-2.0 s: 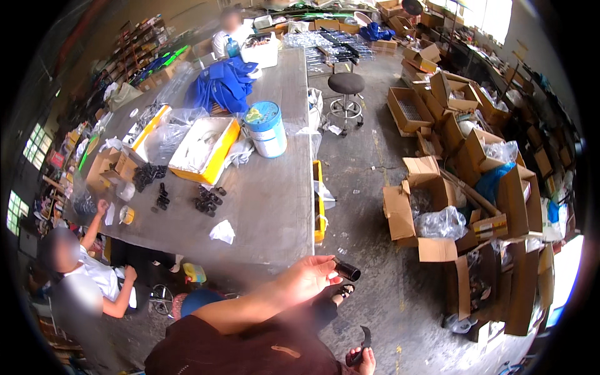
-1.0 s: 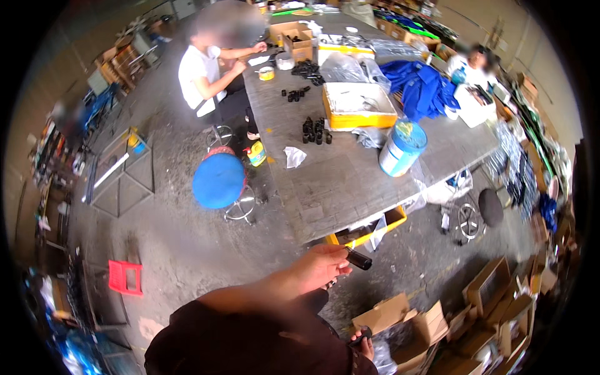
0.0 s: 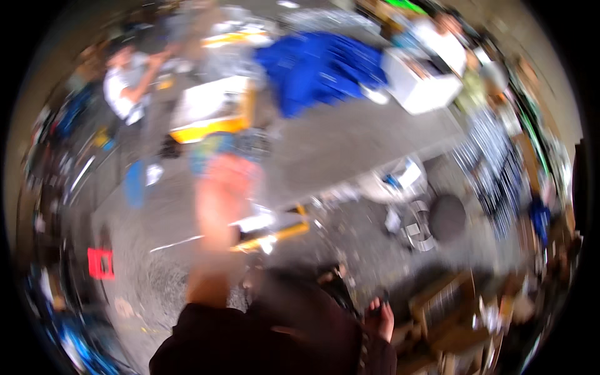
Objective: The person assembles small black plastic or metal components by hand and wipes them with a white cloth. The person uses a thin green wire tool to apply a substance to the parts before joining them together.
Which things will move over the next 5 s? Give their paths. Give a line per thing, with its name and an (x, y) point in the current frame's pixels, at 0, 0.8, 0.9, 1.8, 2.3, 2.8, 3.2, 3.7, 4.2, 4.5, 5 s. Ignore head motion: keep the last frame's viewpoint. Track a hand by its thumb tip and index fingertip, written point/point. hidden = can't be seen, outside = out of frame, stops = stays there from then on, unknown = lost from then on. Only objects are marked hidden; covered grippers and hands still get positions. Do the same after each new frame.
black cylindrical part: hidden (415, 120) (424, 114) (427, 92) (428, 83) (423, 105) (419, 133) (386, 220) (347, 285) (323, 309) (252, 311)
curved black knife: hidden (451, 231) (453, 219) (461, 137) (459, 140) (450, 142) (446, 153) (445, 187) hidden hidden hidden
left hand: (229, 171)/(242, 172) (409, 118)/(411, 122) (420, 111)/(421, 115) (422, 80)/(417, 80) (428, 82)/(428, 85) (425, 107)/(424, 108) (420, 137)/(419, 136) (386, 233)/(385, 224) (348, 300)/(351, 294) (324, 320)/(328, 313) (254, 319)/(263, 315)
right hand: (384, 304)/(380, 299) (453, 234)/(452, 230) (455, 220)/(453, 215) (464, 139)/(460, 133) (462, 140)/(456, 134) (455, 144)/(446, 138) (452, 155)/(441, 147) (453, 187)/(444, 183) (435, 224)/(434, 227) (437, 248)/(439, 249) (406, 239)/(406, 241)

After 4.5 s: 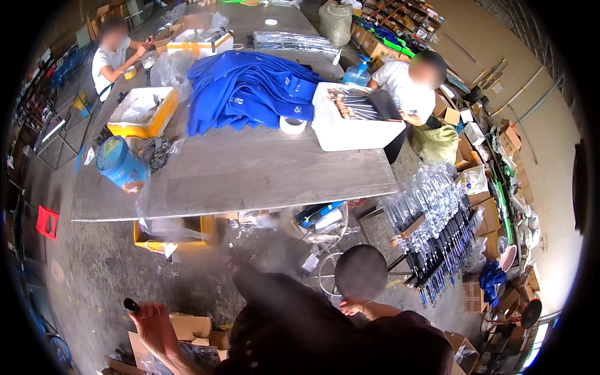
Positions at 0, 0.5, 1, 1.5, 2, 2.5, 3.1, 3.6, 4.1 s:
black cylindrical part: (131, 306) (95, 281) (64, 228) (72, 250) (45, 246) (32, 269) (25, 202) (41, 154) (61, 129)
left hand: (130, 315)/(135, 311) (94, 288)/(101, 289) (60, 233)/(63, 232) (69, 258)/(71, 253) (42, 255)/(44, 254) (31, 274)/(32, 273) (22, 206)/(23, 205) (38, 156)/(40, 157) (58, 129)/(58, 130)
right hand: (338, 308)/(340, 310) (296, 290)/(297, 291) (275, 269)/(277, 272) (247, 254)/(250, 256) (221, 287)/(225, 289) (132, 268)/(137, 269) (49, 191)/(50, 187) (72, 177)/(74, 173) (92, 204)/(93, 206)

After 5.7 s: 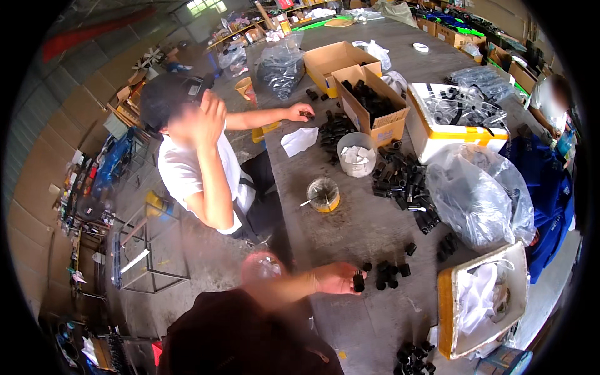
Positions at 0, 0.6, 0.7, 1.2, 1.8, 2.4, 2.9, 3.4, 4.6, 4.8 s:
black cylindrical part: (359, 282) (355, 280) (358, 279) (375, 282) (375, 277) (345, 315) (339, 314) (330, 322) (336, 326) (338, 328)
left hand: (355, 272)/(354, 277) (348, 271)/(350, 275) (349, 269)/(355, 273) (369, 269)/(364, 271) (367, 270)/(365, 271) (340, 309)/(339, 309) (333, 309)/(330, 306) (327, 315)/(323, 317) (332, 317)/(329, 322) (329, 322)/(332, 324)
right hand: (405, 335)/(405, 339) (410, 323)/(410, 330) (411, 329)/(411, 337) outside outside (345, 328)/(347, 330) (332, 323)/(348, 320) (327, 325)/(335, 327) (330, 332)/(346, 331) (333, 335)/(344, 330)

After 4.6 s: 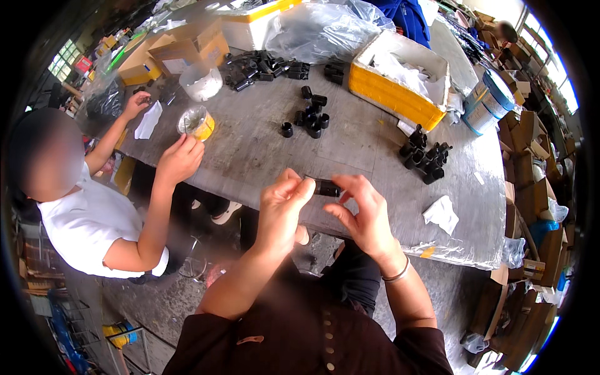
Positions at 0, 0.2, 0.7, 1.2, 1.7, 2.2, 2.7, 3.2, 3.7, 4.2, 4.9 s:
black cylindrical part: (324, 187) (330, 190) (330, 195) (329, 199) (339, 201) (324, 192) (343, 210) (341, 208) (339, 206) (345, 222) (354, 247)
small white cloth: (441, 215) (441, 215) (441, 215) (441, 215) (441, 215) (441, 215) (398, 205) (333, 221) (340, 230) (324, 217) (349, 224)
left hand: (309, 181)/(315, 196) (313, 188)/(320, 194) (312, 202)/(311, 193) (315, 199)/(313, 200) (325, 201)/(320, 210) (305, 188)/(310, 195) (332, 204)/(329, 213) (322, 206)/(322, 224) (328, 218)/(322, 213) (324, 207)/(326, 217) (343, 260)/(330, 243)
right hand: (329, 201)/(339, 178) (336, 203)/(337, 190) (343, 201)/(337, 203) (328, 218)/(341, 195) (340, 204)/(339, 198) (453, 219)/(457, 212) (395, 202)/(402, 203) (340, 234)/(337, 220) (349, 237)/(336, 222) (341, 232)/(339, 205) (369, 228)/(363, 233)

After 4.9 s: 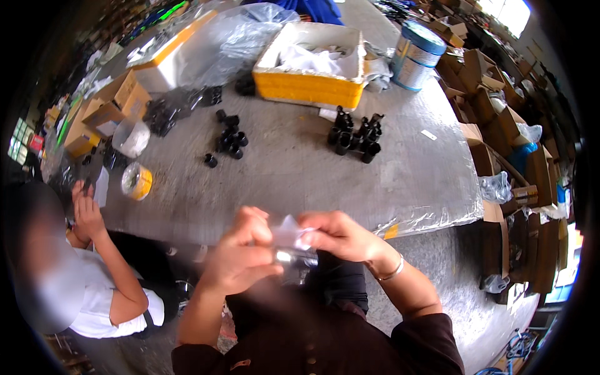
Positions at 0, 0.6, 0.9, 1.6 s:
black cylindrical part: (295, 258) (403, 125) (389, 132) (393, 128)
small white cloth: (291, 233) (404, 191) (403, 188) (400, 181)
left hand: (288, 274)/(269, 261) (400, 121)/(398, 119) (388, 129)/(389, 124) (249, 215)/(240, 199)
right hand: (310, 233)/(308, 238) (400, 195)/(404, 197) (398, 195)/(405, 194) (409, 187)/(423, 175)

